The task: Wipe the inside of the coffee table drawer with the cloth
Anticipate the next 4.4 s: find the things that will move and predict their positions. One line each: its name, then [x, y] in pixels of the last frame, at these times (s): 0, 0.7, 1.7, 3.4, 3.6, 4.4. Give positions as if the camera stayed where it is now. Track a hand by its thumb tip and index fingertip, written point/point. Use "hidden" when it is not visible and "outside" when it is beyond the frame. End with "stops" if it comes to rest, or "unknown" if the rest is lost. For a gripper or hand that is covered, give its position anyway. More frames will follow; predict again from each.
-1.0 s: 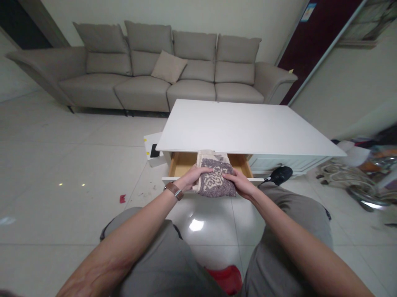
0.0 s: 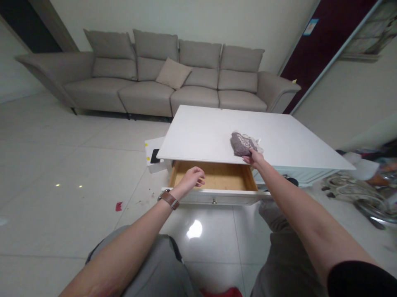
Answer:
wooden drawer with white front: [214, 181] [217, 178] [215, 170] stops
left hand: [205, 176]/[204, 176] [183, 185]/[193, 161] [191, 162]/[193, 152] [232, 201]/[225, 202] [231, 202]/[227, 200] [228, 207]/[223, 205]
right hand: [245, 148]/[247, 152] [252, 188]/[246, 163] [245, 164]/[244, 157] [222, 213]/[221, 207] [222, 213]/[222, 207] [223, 213]/[226, 207]

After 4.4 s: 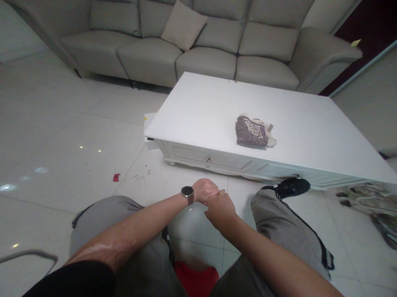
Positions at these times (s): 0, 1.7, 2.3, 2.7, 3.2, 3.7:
right hand: [207, 210]/[213, 203] [198, 195]/[203, 205] [200, 194]/[203, 203] [199, 188]/[206, 200] [202, 187]/[206, 198] [199, 193]/[204, 202]

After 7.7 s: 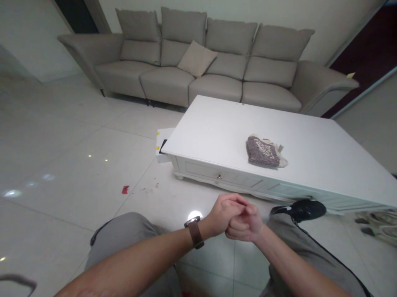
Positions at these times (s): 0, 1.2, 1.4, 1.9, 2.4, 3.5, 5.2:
wooden drawer with white front: [220, 175] [220, 175] [219, 175] [219, 176] [219, 180] [222, 189] [221, 197]
right hand: [246, 208]/[230, 212] [217, 189]/[218, 180] [215, 188]/[219, 177] [216, 191]/[218, 181] [214, 207]/[215, 193] [214, 236]/[213, 213] [233, 229]/[228, 223]

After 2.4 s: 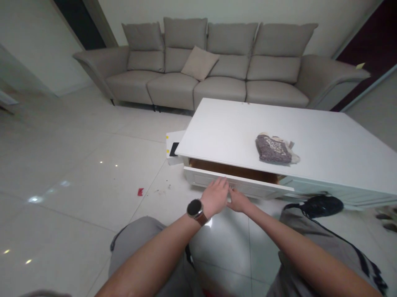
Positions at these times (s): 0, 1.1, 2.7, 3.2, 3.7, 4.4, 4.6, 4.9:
purple and cream patterned cloth: [275, 149] [275, 149] [275, 149] [275, 149] [275, 149] [265, 155] [259, 182] [248, 187]
wooden drawer with white front: [233, 177] [236, 186] [236, 193] [235, 197] [230, 197] [227, 206] stops
left hand: [226, 197]/[229, 184] [229, 196]/[228, 198] [229, 214]/[228, 217] [231, 220]/[230, 225] [231, 221]/[232, 225] [235, 194]/[237, 181] [244, 181]/[234, 162] [246, 182]/[245, 177]
right hand: [227, 205]/[227, 191] [230, 232]/[227, 210] [249, 225]/[243, 219] unknown

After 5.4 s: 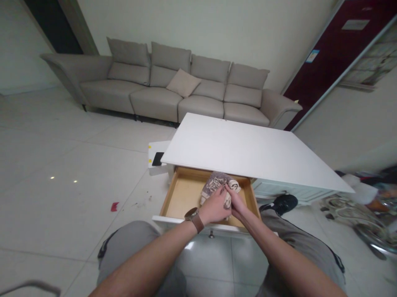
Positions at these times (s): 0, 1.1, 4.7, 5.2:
purple and cream patterned cloth: [218, 189] [190, 184] [171, 176] [179, 190]
right hand: [223, 185]/[220, 185] [185, 193]/[180, 185] [175, 179]/[168, 173] [176, 192]/[170, 187]

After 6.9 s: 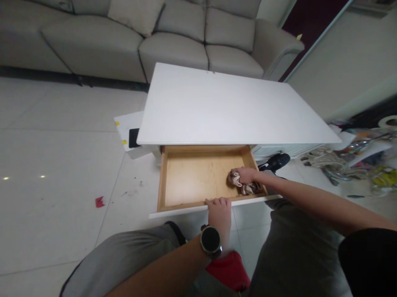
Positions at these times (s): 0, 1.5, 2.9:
purple and cream patterned cloth: [243, 181] [214, 158] [253, 181]
right hand: [238, 180]/[231, 173] [216, 166]/[211, 166] [243, 184]/[241, 183]

